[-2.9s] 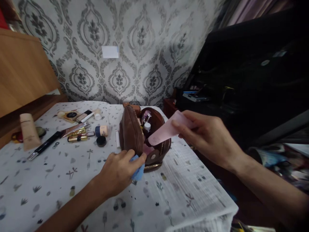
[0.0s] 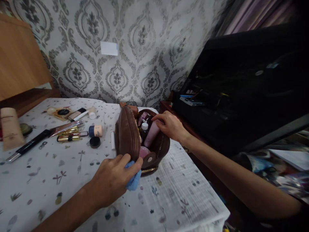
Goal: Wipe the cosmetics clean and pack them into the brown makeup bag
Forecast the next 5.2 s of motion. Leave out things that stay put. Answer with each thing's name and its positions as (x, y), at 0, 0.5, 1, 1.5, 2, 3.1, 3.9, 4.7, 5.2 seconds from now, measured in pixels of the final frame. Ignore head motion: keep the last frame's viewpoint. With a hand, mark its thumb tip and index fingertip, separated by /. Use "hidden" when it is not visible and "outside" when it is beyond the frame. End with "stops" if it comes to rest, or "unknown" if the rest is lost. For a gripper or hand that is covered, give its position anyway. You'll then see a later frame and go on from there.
blue cloth: (133, 178) (133, 178) (134, 178) (134, 178) (133, 177) (134, 179) (133, 181) (132, 182) (114, 179)
left hand: (119, 173)/(141, 159) (119, 172)/(140, 159) (120, 172)/(141, 159) (119, 172)/(141, 159) (118, 172)/(141, 159) (124, 167)/(142, 159) (126, 171)/(143, 160) (131, 169)/(143, 162) (112, 167)/(122, 156)
right hand: (158, 122)/(152, 119) (156, 122)/(152, 121) (162, 125)/(162, 115) (162, 125)/(158, 117) (159, 123)/(157, 118) (163, 128)/(164, 122) (162, 140)/(159, 133) (167, 174)/(159, 167) (121, 214)/(108, 217)

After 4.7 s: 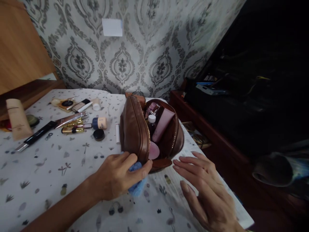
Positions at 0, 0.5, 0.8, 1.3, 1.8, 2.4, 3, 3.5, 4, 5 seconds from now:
blue cloth: (138, 183) (117, 176) (95, 143) (72, 131) (62, 131) (80, 129) (78, 130) (79, 132) (88, 137) (109, 147)
left hand: (136, 168)/(151, 161) (115, 163)/(126, 152) (89, 145)/(96, 137) (67, 135)/(70, 128) (63, 132)/(62, 128) (74, 132)/(83, 123) (76, 133)/(81, 125) (75, 135)/(80, 126) unknown
right hand: (180, 178)/(170, 169) (123, 222)/(109, 223) (80, 198)/(73, 197) (71, 192)/(70, 192) (72, 189)/(72, 189) (72, 186)/(71, 186) (75, 187)/(69, 188) (77, 189)/(67, 190) (75, 189)/(67, 191) (77, 190)/(70, 195)

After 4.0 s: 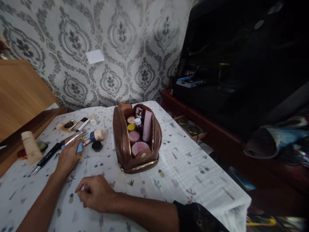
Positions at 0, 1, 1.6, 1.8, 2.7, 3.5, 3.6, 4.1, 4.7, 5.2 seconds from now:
blue cloth: (89, 150) (107, 155) (94, 147) (87, 147) (82, 143) (96, 131) (98, 133) (74, 156) (40, 165) (44, 163)
beige squeeze tube: (32, 148) (32, 148) (32, 148) (32, 148) (32, 148) (32, 148) (32, 148) (32, 148) (28, 145) (43, 142)

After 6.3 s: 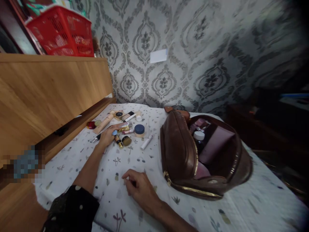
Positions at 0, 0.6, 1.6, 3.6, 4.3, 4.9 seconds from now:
blue cloth: (115, 133) (112, 133) (112, 126) (123, 114) (133, 158) (131, 152)
left hand: (112, 135)/(119, 129) (111, 135)/(116, 130) (110, 126)/(115, 123) (125, 114)/(124, 112) (141, 154)/(139, 155) (136, 153)/(136, 145)

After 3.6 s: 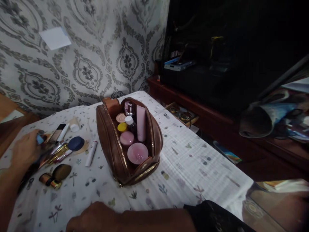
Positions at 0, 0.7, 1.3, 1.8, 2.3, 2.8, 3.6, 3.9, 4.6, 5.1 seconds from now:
blue cloth: (40, 139) (64, 200) (56, 196) (54, 189) (53, 193) (50, 196) (52, 198) (76, 200) (50, 191) (75, 198)
beige concealer stick with metallic cap: hidden (75, 187) (70, 196) (69, 190) (71, 194) (70, 195) (69, 198) (79, 197) (71, 188) (78, 193)
left hand: (43, 138)/(42, 135) (72, 187)/(76, 186) (58, 197)/(63, 178) (58, 183)/(64, 188) (55, 185)/(56, 199) (55, 186)/(55, 201) (54, 189)/(58, 196) (79, 195)/(80, 191) (53, 183)/(61, 185) (84, 203)/(85, 186)

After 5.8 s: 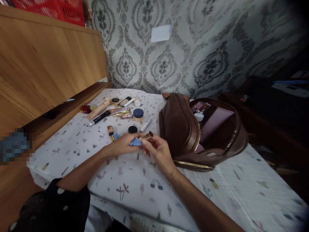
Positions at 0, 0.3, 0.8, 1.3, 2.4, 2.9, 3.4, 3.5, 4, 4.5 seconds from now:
blue cloth: (136, 142) (129, 150) (148, 153) (129, 149) (125, 142) (124, 142) (134, 146) (132, 146) (131, 158) (129, 167)
beige concealer stick with metallic cap: (145, 137) (145, 139) (149, 139) (141, 136) (137, 143) (138, 143) (140, 137) (139, 136) (149, 139) (156, 151)
left hand: (143, 147)/(145, 143) (130, 154)/(133, 142) (139, 148)/(144, 148) (130, 151)/(131, 146) (127, 135)/(133, 127) (128, 134)/(130, 129) (140, 141)/(142, 131) (139, 142)/(141, 132) (135, 156)/(140, 151) (133, 161)/(136, 162)
right hand: (142, 139)/(142, 140) (147, 134)/(149, 140) (146, 135)/(152, 149) (140, 141)/(139, 141) (136, 149)/(139, 150) (137, 148)/(138, 151) (137, 147)/(138, 148) (137, 147)/(139, 148) (141, 141)/(146, 142) (159, 149)/(155, 141)

